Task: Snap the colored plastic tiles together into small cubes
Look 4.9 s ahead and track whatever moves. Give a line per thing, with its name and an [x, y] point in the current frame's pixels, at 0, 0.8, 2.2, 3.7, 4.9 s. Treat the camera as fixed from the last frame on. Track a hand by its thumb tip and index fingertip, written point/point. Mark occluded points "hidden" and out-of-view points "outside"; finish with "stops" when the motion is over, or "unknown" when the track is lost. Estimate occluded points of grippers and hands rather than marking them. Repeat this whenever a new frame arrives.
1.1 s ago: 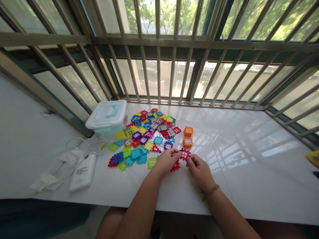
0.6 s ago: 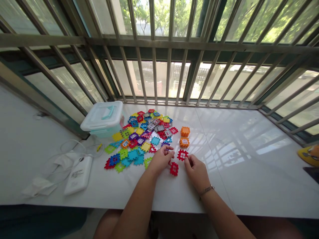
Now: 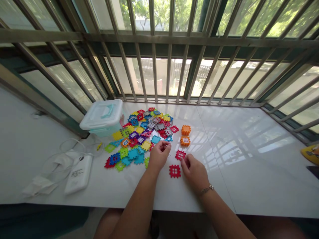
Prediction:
red window-pattern tile: [180, 155] [182, 156] [187, 165] [183, 156] [181, 157]
red window-pattern tile: [174, 171] [183, 173] [189, 167] [183, 155] [181, 156]
left hand: [172, 145]/[170, 146] [178, 160]/[183, 159] [191, 176]/[189, 160] [183, 156]/[183, 150] [175, 152]/[177, 151]
right hand: [182, 161]/[185, 165] [182, 179]/[181, 166] [192, 167]/[191, 169] [180, 161]/[186, 151] [178, 160]/[183, 152]

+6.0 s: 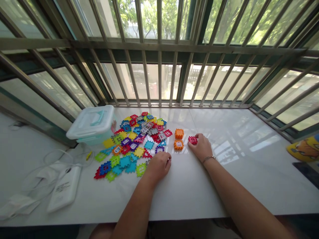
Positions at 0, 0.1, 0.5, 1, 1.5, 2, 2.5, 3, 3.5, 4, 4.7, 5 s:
red square tile: hidden hidden hidden [156, 138] [156, 138] [156, 138] [155, 139] [157, 144] [157, 138] [160, 142] [165, 144] [175, 135]
left hand: [168, 160]/[171, 161] [168, 160]/[170, 161] [168, 160]/[170, 161] [167, 160]/[170, 161] [167, 159]/[169, 160] [162, 151]/[160, 143] [158, 147]/[157, 145] [158, 147]/[159, 141] [161, 141]/[156, 139] [162, 142]/[160, 143] [169, 144]/[168, 142] [165, 142]/[164, 143]
right hand: [191, 142]/[195, 137] [189, 139]/[193, 134] [187, 137]/[192, 134] [194, 145]/[197, 139] [202, 171]/[203, 166] [203, 170]/[203, 166] [203, 171]/[203, 166] [172, 157]/[170, 157] [163, 151]/[165, 143] [164, 149]/[165, 141] [165, 150]/[165, 140] [174, 141]/[179, 132]

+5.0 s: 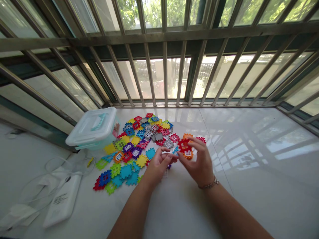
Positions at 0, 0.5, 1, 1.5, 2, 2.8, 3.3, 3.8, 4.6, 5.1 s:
red square tile: [184, 145] [202, 139] stops
red window-pattern tile: [160, 142] [160, 142] [160, 142] [160, 142] [160, 142] [160, 142] [162, 152] [163, 156] [168, 155] [169, 159]
left hand: [172, 154]/[170, 152] [167, 152]/[166, 155] [167, 152]/[166, 156] [168, 155]/[167, 158] [167, 155]/[166, 158] [166, 157]/[165, 148] [161, 156]/[162, 154] [163, 156]/[164, 150] [168, 153]/[164, 149] [170, 154]/[165, 152]
right hand: [183, 152]/[189, 142] [198, 141]/[205, 132] [198, 142]/[204, 133] [198, 143]/[204, 134] [198, 143]/[203, 134] [196, 142]/[203, 134] [196, 141]/[203, 134] [196, 141]/[203, 134] [199, 139]/[203, 133] [185, 151]/[182, 148]

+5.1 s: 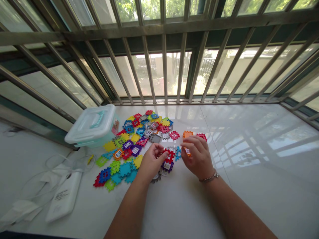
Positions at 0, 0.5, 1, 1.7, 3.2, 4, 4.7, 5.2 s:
red window-pattern tile: [168, 156] [164, 155] [169, 153] [169, 149] [202, 136] stops
light gray tile with label: [172, 151] [172, 151] [172, 151] [172, 151] [172, 151] [172, 151] [172, 151] [163, 145]
purple tile with label: [167, 166] [167, 166] [167, 166] [167, 166] [167, 166] [167, 166] [169, 164] [162, 156]
blue triangular tile: [178, 153] [178, 153] [178, 153] [178, 153] [178, 153] [178, 153] [178, 153] [168, 149]
left hand: [169, 152]/[164, 149] [170, 151]/[165, 145] [165, 146]/[164, 146] [169, 149]/[163, 147] [163, 146]/[161, 149] [164, 148]/[162, 149] [172, 157]/[173, 149] [164, 155]/[164, 150]
right hand: [184, 148]/[182, 146] [167, 166]/[166, 154] [169, 160]/[171, 150] [172, 156]/[176, 142] [198, 139]/[208, 129] [199, 140]/[207, 129] [207, 135]/[210, 128] [193, 141]/[191, 138]

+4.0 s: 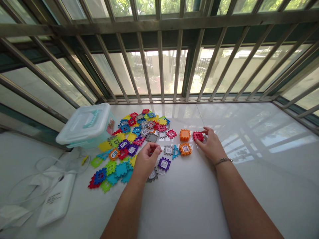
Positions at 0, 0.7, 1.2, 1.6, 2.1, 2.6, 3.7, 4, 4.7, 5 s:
pinkish-red square tile: [171, 134] [171, 134] [171, 134] [171, 134] [171, 134] [171, 134] [171, 134] [168, 134] [166, 144] [165, 148]
red window-pattern tile: hidden hidden hidden [162, 128] [162, 128] [162, 128] [162, 128] [162, 128] [160, 135] [158, 139]
light gray tile with label: [168, 150] [168, 150] [159, 144] hidden hidden hidden hidden hidden hidden hidden
purple tile with label: [164, 164] [165, 163] [159, 155] hidden hidden hidden hidden hidden hidden hidden
dark gray tile with label: [153, 175] hidden hidden hidden [154, 181] [154, 183] [159, 184] stops
blue triangular tile: [175, 152] [175, 152] [165, 148] [165, 148] [167, 154] [168, 155] hidden hidden hidden hidden
left hand: [160, 147]/[159, 148] [169, 156]/[169, 148] [161, 154]/[161, 149] [162, 156]/[165, 150] [159, 158]/[162, 147] [162, 159]/[168, 151] [174, 182]/[172, 157] [171, 172]/[166, 150] [172, 165]/[166, 146] [169, 163]/[162, 146]
right hand: [195, 139]/[203, 128] [203, 133]/[206, 127] [190, 140]/[187, 137] [190, 140]/[188, 137] [189, 140]/[187, 138] [189, 140]/[187, 138] [183, 141]/[180, 139] [169, 135]/[166, 132] unknown

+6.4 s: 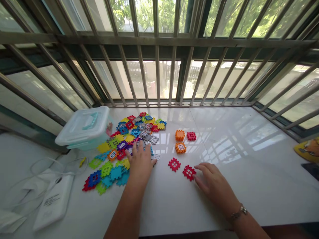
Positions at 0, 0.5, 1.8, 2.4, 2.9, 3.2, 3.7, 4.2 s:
pinkish-red square tile: [174, 164] [174, 162] [170, 159] stops
red window-pattern tile: [189, 173] [191, 174] [195, 153] [195, 151] [197, 136] [199, 129] [193, 133] [192, 134]
left hand: [155, 159]/[151, 145] [175, 171]/[176, 162] [171, 164]/[171, 160] stops
right hand: [196, 177]/[194, 170] [190, 180]/[191, 170] [194, 157]/[199, 152] [192, 154]/[199, 146] [194, 138]/[203, 134] [196, 131]/[204, 128] [191, 135]/[195, 130] [189, 137]/[193, 131]

